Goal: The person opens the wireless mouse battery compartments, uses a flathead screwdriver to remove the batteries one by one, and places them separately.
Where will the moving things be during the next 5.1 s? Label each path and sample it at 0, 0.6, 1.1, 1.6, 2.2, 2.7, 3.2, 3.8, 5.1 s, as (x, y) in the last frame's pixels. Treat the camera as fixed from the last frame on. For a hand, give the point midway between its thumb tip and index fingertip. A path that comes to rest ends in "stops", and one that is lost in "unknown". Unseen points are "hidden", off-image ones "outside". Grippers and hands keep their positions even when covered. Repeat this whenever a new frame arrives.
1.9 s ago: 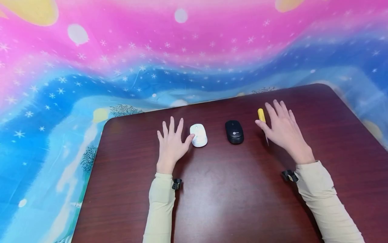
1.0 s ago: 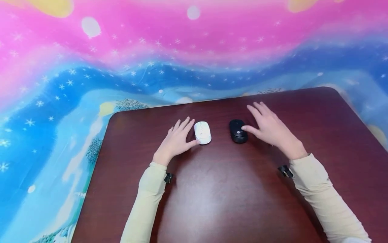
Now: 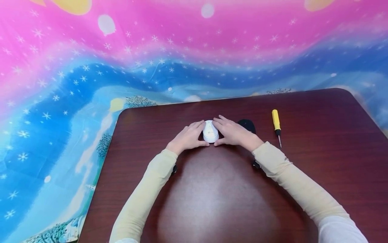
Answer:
white wireless mouse: (210, 132) (210, 132) (209, 128) (209, 123) (210, 126) (210, 127) (213, 129) (206, 126) (206, 127)
white battery cover: hidden hidden hidden (208, 116) (211, 117) (211, 118) (213, 116) (221, 117) (220, 132)
left hand: (209, 133) (210, 133) (208, 127) (207, 118) (209, 118) (209, 119) (211, 122) (205, 120) (204, 121)
right hand: (215, 133) (214, 133) (212, 128) (213, 114) (213, 117) (213, 119) (217, 116) (223, 117) (224, 126)

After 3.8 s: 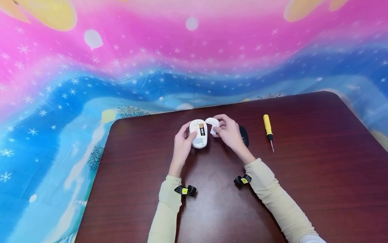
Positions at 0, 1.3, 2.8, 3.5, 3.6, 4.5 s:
white battery cover: (213, 124) (213, 139) stops
right hand: (215, 123) (216, 132) (275, 116) (279, 124) (279, 125) (270, 128)

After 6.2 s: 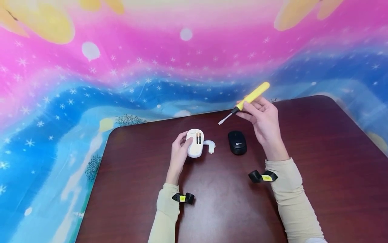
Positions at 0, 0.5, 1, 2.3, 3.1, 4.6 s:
white wireless mouse: (195, 143) (197, 144) (197, 144) (200, 144) (205, 146) (197, 140)
black and copper battery: (198, 138) (201, 139) (201, 139) (203, 139) (209, 142) (201, 136)
yellow-handled screwdriver: (246, 103) (229, 110) (219, 117) (211, 119) (226, 114) (265, 129)
left hand: (193, 135) (195, 135) (196, 135) (198, 136) (205, 137) (194, 133)
right hand: (247, 99) (229, 108) (218, 116) (208, 121) (223, 114) (267, 128)

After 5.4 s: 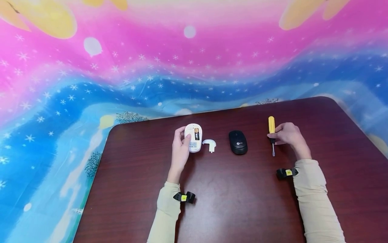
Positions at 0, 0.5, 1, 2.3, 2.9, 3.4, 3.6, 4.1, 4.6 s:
right hand: (274, 135) (275, 126) (236, 119) (203, 133) (204, 134) (203, 133) (204, 134) (202, 132) (201, 132)

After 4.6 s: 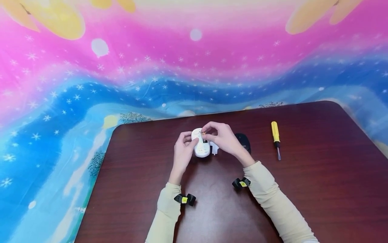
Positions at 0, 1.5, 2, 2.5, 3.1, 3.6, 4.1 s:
white wireless mouse: (201, 142) (197, 148) (198, 150) stops
black and copper battery: (204, 136) (214, 154) (214, 152) (214, 152) (214, 152) (213, 154) (207, 154)
left hand: (198, 136) (195, 141) (196, 143) (196, 144) (195, 144) (195, 143) (207, 137)
right hand: (204, 134) (213, 148) (213, 145) (213, 145) (212, 146) (213, 147) (225, 138)

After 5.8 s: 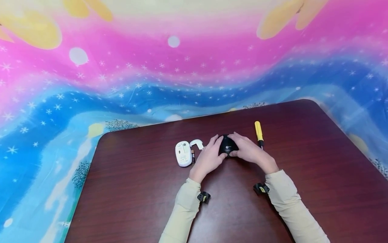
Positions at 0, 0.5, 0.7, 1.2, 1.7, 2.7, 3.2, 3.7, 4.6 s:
black battery cover: hidden hidden hidden hidden hidden (225, 134) (227, 132) (237, 128) (238, 140)
left hand: (227, 145) (227, 148) (227, 147) (226, 147) (226, 142) (223, 138) (224, 139) (223, 139) (221, 138)
right hand: (231, 144) (232, 146) (232, 147) (232, 147) (227, 139) (227, 134) (230, 132) (238, 128) (241, 138)

